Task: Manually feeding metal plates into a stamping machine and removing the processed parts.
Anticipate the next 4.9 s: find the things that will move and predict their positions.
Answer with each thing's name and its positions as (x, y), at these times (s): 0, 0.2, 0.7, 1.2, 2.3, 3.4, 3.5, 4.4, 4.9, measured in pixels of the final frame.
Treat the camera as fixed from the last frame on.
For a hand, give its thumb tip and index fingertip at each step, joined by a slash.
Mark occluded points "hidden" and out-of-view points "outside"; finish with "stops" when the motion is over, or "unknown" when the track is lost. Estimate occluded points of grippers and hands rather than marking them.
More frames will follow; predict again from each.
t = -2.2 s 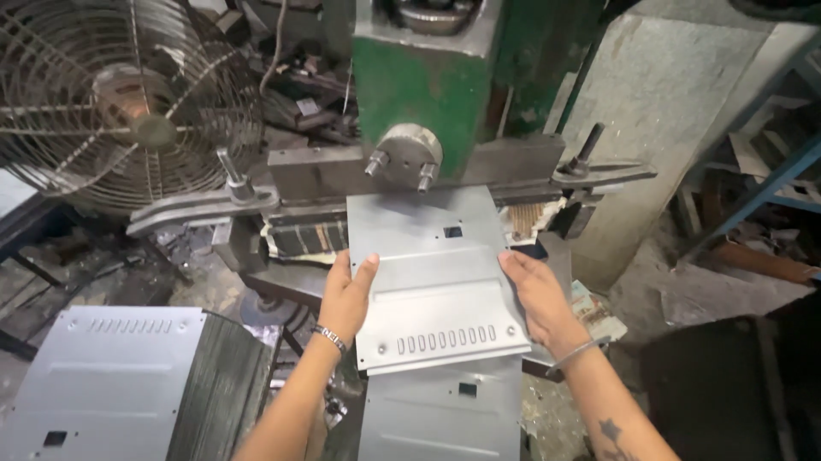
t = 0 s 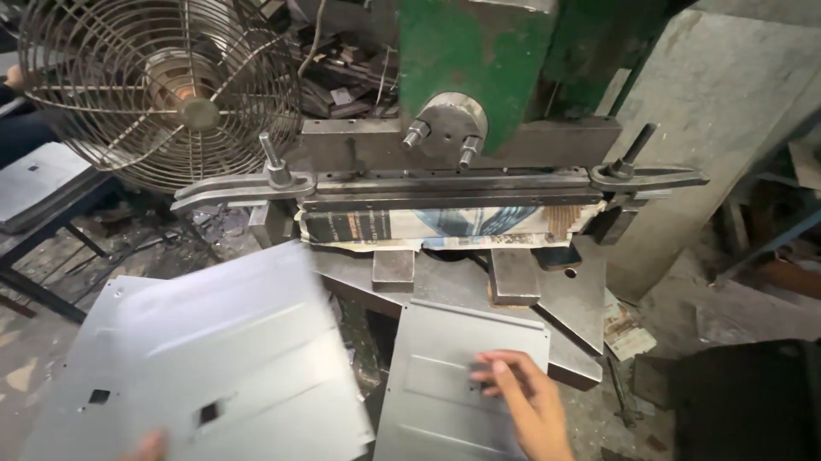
gray louvered metal plate: (237, 378) (400, 319) (474, 270) (478, 273) (370, 388) (475, 268) (474, 267) (471, 267) (470, 352)
left hand: (175, 456)/(182, 435) (319, 332)/(338, 323) (406, 269)/(419, 274) (410, 271)/(423, 275) (473, 395)/(423, 367) (400, 254)/(407, 263) (400, 252)/(409, 262) (412, 266)/(413, 261) (402, 370)/(405, 351)
right hand: (501, 366)/(492, 351) (498, 321)/(471, 325) (544, 274)/(533, 276) (548, 277)/(537, 281) (476, 428)/(449, 402) (538, 253)/(522, 262) (539, 253)/(521, 261) (540, 262)/(533, 259) (555, 407)/(546, 398)

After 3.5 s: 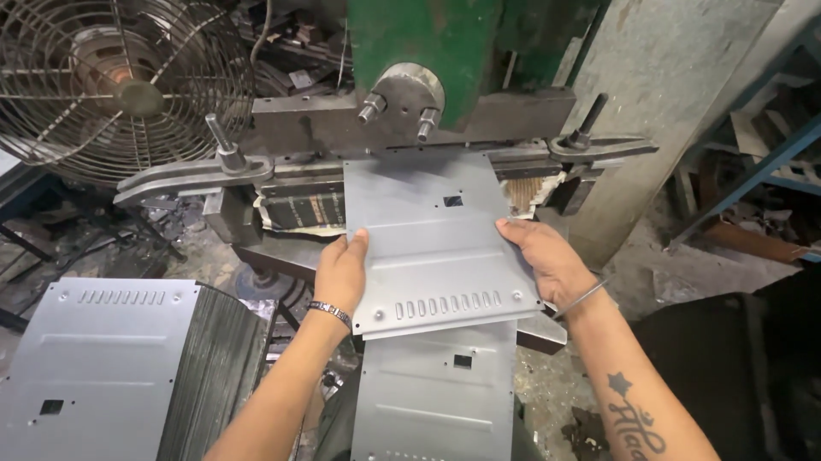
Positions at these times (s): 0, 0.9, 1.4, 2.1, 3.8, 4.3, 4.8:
gray louvered metal plate: (436, 239) (434, 240) (438, 324) (435, 381) (438, 361) stops
gray louvered metal plate: (96, 366) (96, 366) (96, 366) (96, 366) hidden (125, 366) (168, 404)
left hand: (362, 230)/(373, 240) (376, 243)/(377, 239) (371, 348)/(375, 329) (354, 356)/(343, 346) unknown
right hand: (501, 223)/(484, 232) (502, 231)/(496, 229) (522, 370)/(514, 363) (498, 381)/(518, 368) (385, 383)/(370, 385) (370, 367)/(355, 371) (267, 392)/(256, 382)

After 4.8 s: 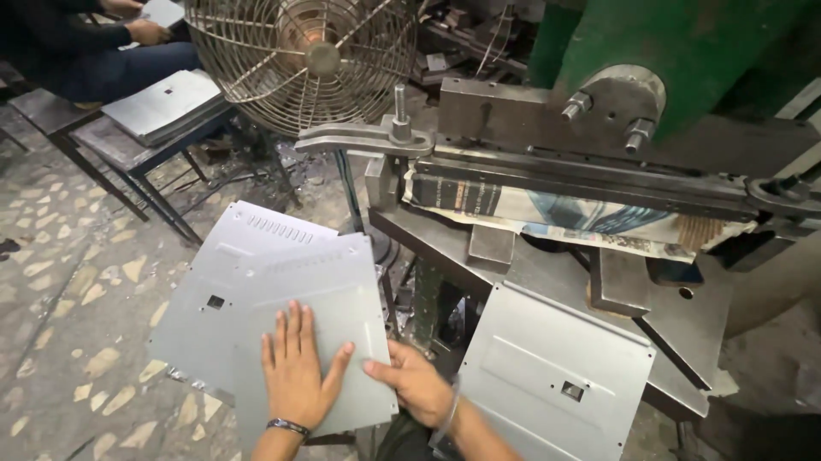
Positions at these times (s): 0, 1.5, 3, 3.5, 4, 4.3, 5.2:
gray louvered metal plate: (312, 346) (461, 327) (610, 270) (607, 271) (604, 268) (604, 265) (603, 273)
gray louvered metal plate: (212, 288) (212, 288) hidden hidden (243, 260) (278, 275) (303, 252)
left hand: (346, 345)/(301, 306) (354, 323)/(343, 300) unknown
right hand: (372, 359)/(361, 345) (549, 420)/(545, 398) (682, 369)/(673, 359) (678, 372)/(672, 361) (679, 368)/(669, 359) (680, 375)/(673, 365) (680, 373)/(675, 366)

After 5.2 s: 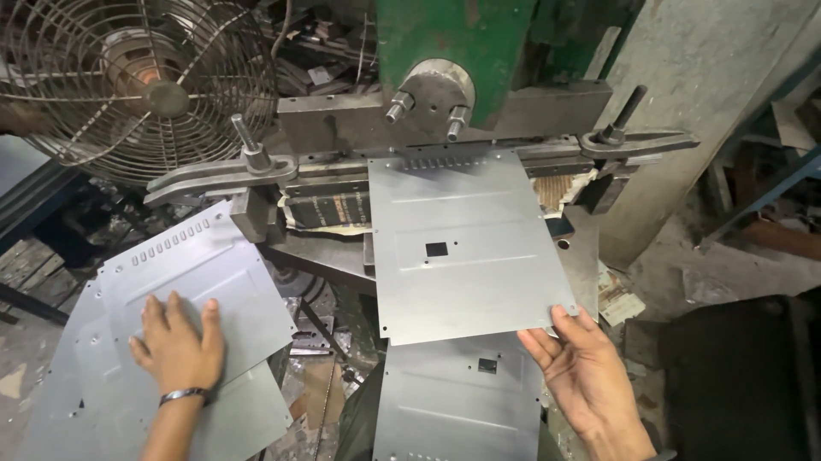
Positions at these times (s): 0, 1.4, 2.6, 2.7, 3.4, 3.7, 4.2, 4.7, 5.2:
gray louvered metal plate: (464, 243) (465, 243) (470, 242) (466, 243) (466, 240) (466, 242) (423, 303) (404, 309) (463, 243)
gray louvered metal plate: (192, 301) (160, 268) (169, 272) stops
left hand: (212, 307)/(171, 295) (201, 273)/(161, 266) (400, 221)/(423, 230) (399, 218)/(417, 226) (395, 210)/(414, 218) (395, 214)/(411, 219) (333, 231)/(350, 269) (495, 257)/(483, 232) (400, 221)/(387, 217)
right hand: (561, 310)/(557, 305) (561, 313)/(556, 306) (561, 305)/(553, 293) (571, 283)/(550, 279) (527, 212)/(522, 216) (525, 216)/(520, 220) (537, 272)/(509, 285) (465, 301)/(452, 300) (533, 251)/(516, 251)

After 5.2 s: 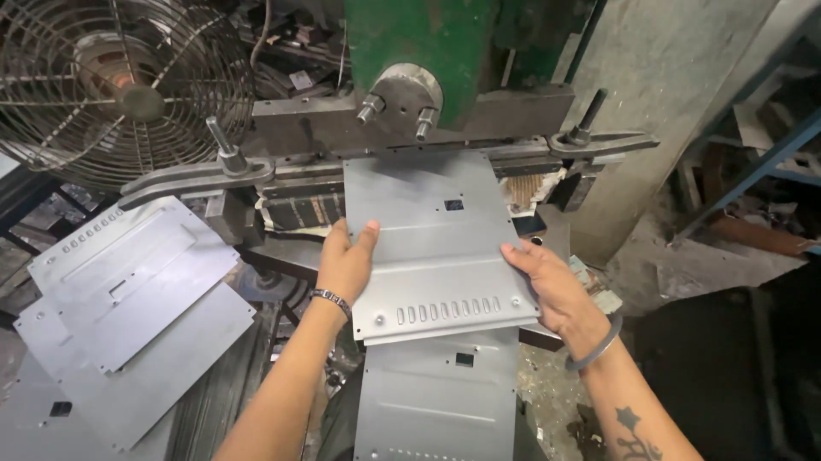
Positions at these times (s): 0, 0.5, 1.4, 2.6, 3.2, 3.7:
gray louvered metal plate: (436, 243) (440, 240) (440, 234) (452, 384) stops
gray louvered metal plate: (133, 279) (133, 279) (133, 279) (122, 280) (119, 312) (144, 308)
left hand: (374, 223)/(362, 220) (374, 220)/(373, 227) (375, 217)/(369, 211) (129, 289)/(81, 293) (153, 376)/(111, 371) (173, 383)/(167, 361)
right hand: (504, 249)/(489, 250) (506, 240)/(492, 245) (502, 235)/(494, 231) (526, 344)/(554, 323) (344, 303)/(341, 294) (236, 297)/(248, 282)

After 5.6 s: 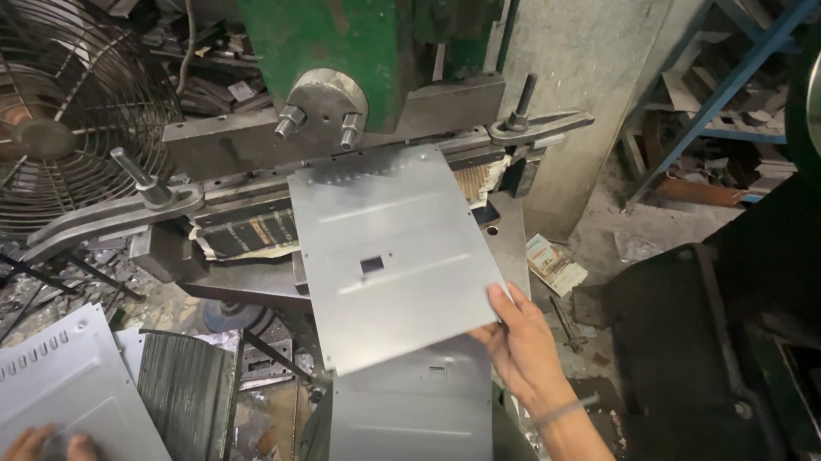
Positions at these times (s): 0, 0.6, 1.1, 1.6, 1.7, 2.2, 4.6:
gray louvered metal plate: (398, 256) (399, 249) (400, 251) (398, 251) (400, 263) (392, 319) (404, 335)
left hand: (67, 428)/(47, 428) (297, 292)/(328, 287) (328, 278)/(342, 274) (330, 287)/(345, 281) (332, 302)/(347, 291) (298, 305)/(323, 307) unknown
right hand: (498, 288)/(476, 277) (494, 273)/(478, 271) (494, 276)/(478, 273) (492, 283)/(476, 276) (493, 297)/(476, 286) (507, 392)/(491, 363) (466, 228)/(455, 227)

